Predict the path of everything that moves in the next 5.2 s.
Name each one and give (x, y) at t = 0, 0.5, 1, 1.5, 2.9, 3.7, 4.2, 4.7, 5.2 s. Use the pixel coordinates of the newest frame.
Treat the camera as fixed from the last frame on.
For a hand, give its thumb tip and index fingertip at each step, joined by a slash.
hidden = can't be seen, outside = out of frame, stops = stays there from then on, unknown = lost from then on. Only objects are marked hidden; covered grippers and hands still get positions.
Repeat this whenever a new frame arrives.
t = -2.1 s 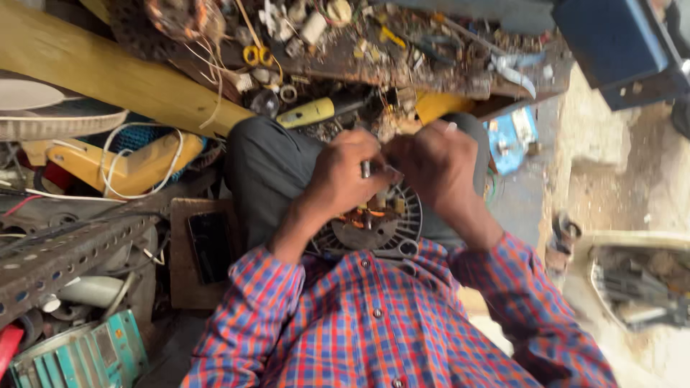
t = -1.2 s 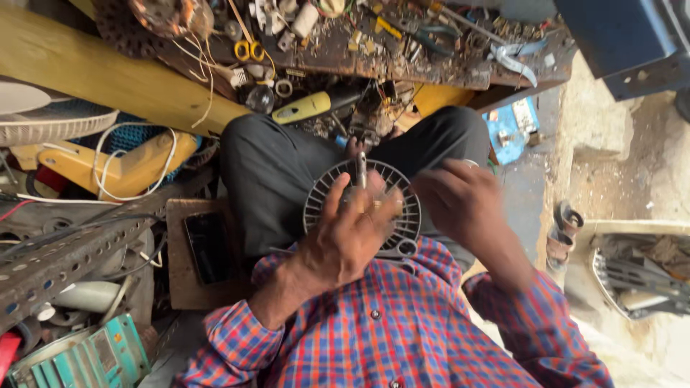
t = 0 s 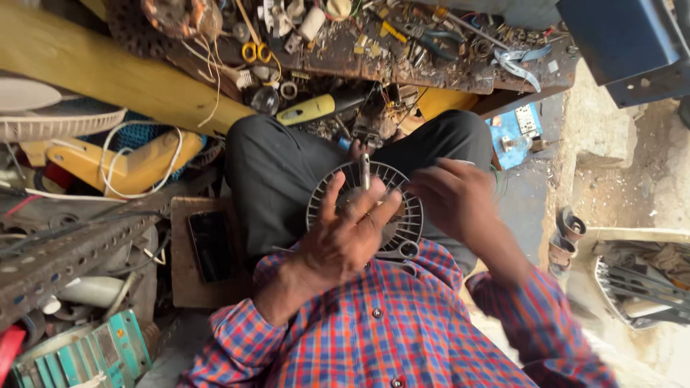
motor stator with metal shaft: (367, 202) (375, 209) (368, 209) (364, 207) (363, 203) (371, 208) (381, 210) (376, 208) (372, 210)
left hand: (381, 218)/(380, 213) (374, 204)/(377, 204) (372, 180)/(374, 175) (375, 201)/(378, 192) (383, 217)/(379, 222) (390, 169)/(378, 162) (378, 193)/(378, 179) (375, 221)/(378, 206) (369, 194)/(373, 191)
right hand: (414, 192)/(417, 184) (413, 237)/(403, 234) (395, 238)/(396, 236) (390, 225)/(391, 216) (416, 196)/(417, 193) (404, 149)/(404, 147) (396, 163)/(402, 153) (406, 182)/(405, 176) (407, 270)/(406, 261)

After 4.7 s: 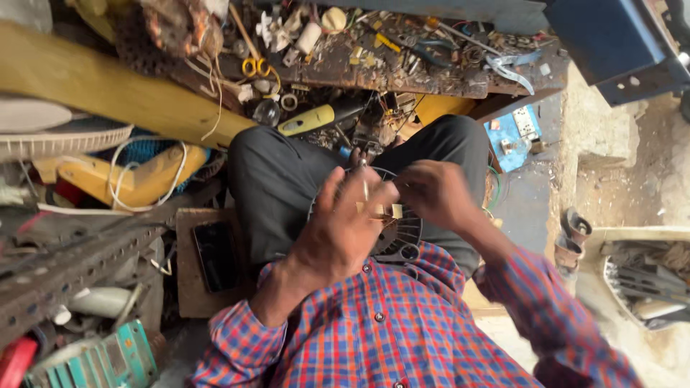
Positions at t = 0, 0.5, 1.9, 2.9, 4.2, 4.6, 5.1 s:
left hand: (375, 224)/(377, 210) (368, 199)/(372, 195) (382, 231)/(380, 223) (384, 179)/(373, 162) (380, 200)/(380, 195) (379, 173)/(373, 169) (378, 213)/(378, 213)
right hand: (405, 186)/(404, 180) (409, 273)/(408, 263) (437, 197)/(438, 193) (392, 189)/(394, 181) (391, 242)/(388, 236) (394, 159)/(394, 156) (399, 173)/(400, 168)

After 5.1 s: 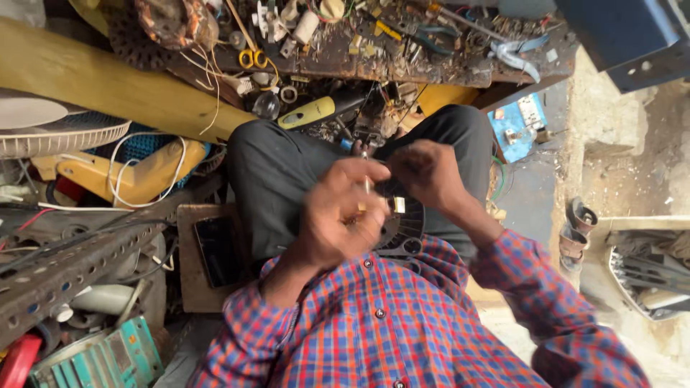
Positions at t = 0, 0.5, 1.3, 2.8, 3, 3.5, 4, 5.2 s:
left hand: (379, 207)/(379, 207) (379, 223)/(380, 217) (382, 165)/(373, 162) (363, 183)/(373, 177) (375, 200)/(378, 199) (379, 219)/(375, 216) (379, 203)/(380, 201) (377, 196)/(381, 192)
right hand: (400, 166)/(402, 160) (407, 193)/(410, 184) (406, 144)/(406, 145) (409, 225)/(402, 224) (397, 164)/(397, 160) (411, 196)/(409, 188) (407, 230)/(399, 226) (407, 233)/(397, 226)

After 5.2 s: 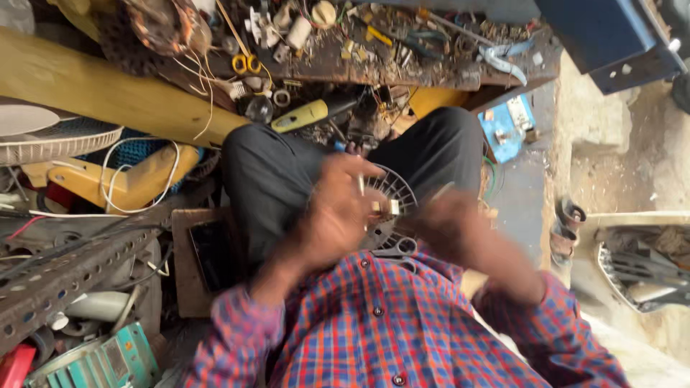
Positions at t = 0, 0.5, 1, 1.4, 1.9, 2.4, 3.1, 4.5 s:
motor stator with metal shaft: (373, 207) (359, 207) (342, 203) (339, 202) (346, 197) (356, 208) (362, 208) (372, 209)
thin copper wire: hidden hidden (436, 194) (426, 192) (428, 190) (410, 181) (381, 166) hidden
left hand: (371, 198)/(375, 194) (352, 182)/(353, 176) (335, 222)/(340, 210) (330, 215)/(346, 201) (338, 212)/(345, 189) (366, 178)/(353, 173) (380, 180)/(371, 173) (371, 207)/(375, 201)
right hand: (402, 234)/(391, 227) (375, 246)/(372, 241) (355, 188)/(353, 180) (342, 178)/(342, 169) (349, 173)/(348, 167) (383, 155)/(381, 151) (383, 199)/(389, 191) (404, 226)/(399, 223)

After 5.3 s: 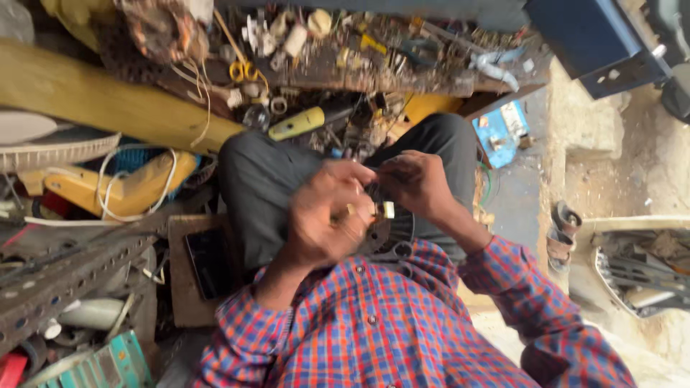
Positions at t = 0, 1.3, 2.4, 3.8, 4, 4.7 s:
left hand: (374, 205)/(373, 202) (377, 180)/(369, 175) (376, 198)/(370, 192) (372, 194)/(369, 187) (372, 228)/(376, 222) (373, 218)/(375, 211)
right hand: (389, 177)/(392, 167) (385, 169)/(388, 165) (382, 165)/(385, 162) (383, 225)/(386, 220) (399, 199)/(400, 190) (387, 182)/(388, 175)

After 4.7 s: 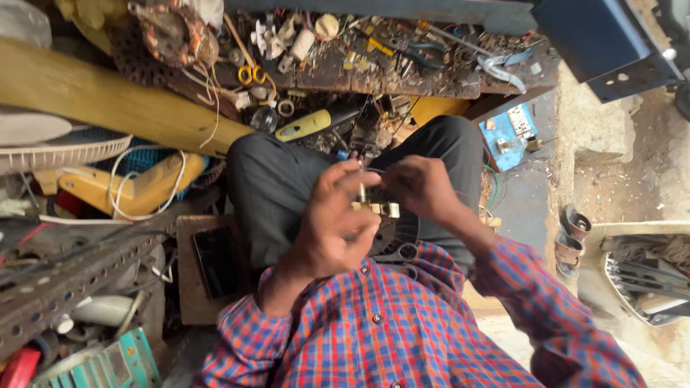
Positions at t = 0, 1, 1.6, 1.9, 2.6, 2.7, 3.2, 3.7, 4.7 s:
thin copper wire: (377, 170) hidden (393, 195) (449, 200) (460, 193) (461, 189) (415, 179) (376, 170) hidden
left hand: (378, 220)/(380, 213) (377, 213)/(370, 213) (365, 222)/(348, 183) (360, 227)/(346, 187) (362, 219)/(357, 203) (365, 218)/(361, 208) (372, 185)/(363, 179) (380, 196)/(374, 187) (367, 211)/(366, 210)
right hand: (392, 184)/(393, 177) (400, 237)/(392, 232) (412, 160)/(408, 163) (374, 237)/(372, 210) (387, 214)/(381, 205) (387, 209)/(384, 204) (382, 176)/(378, 164) (384, 172)/(385, 166) (406, 214)/(398, 209)

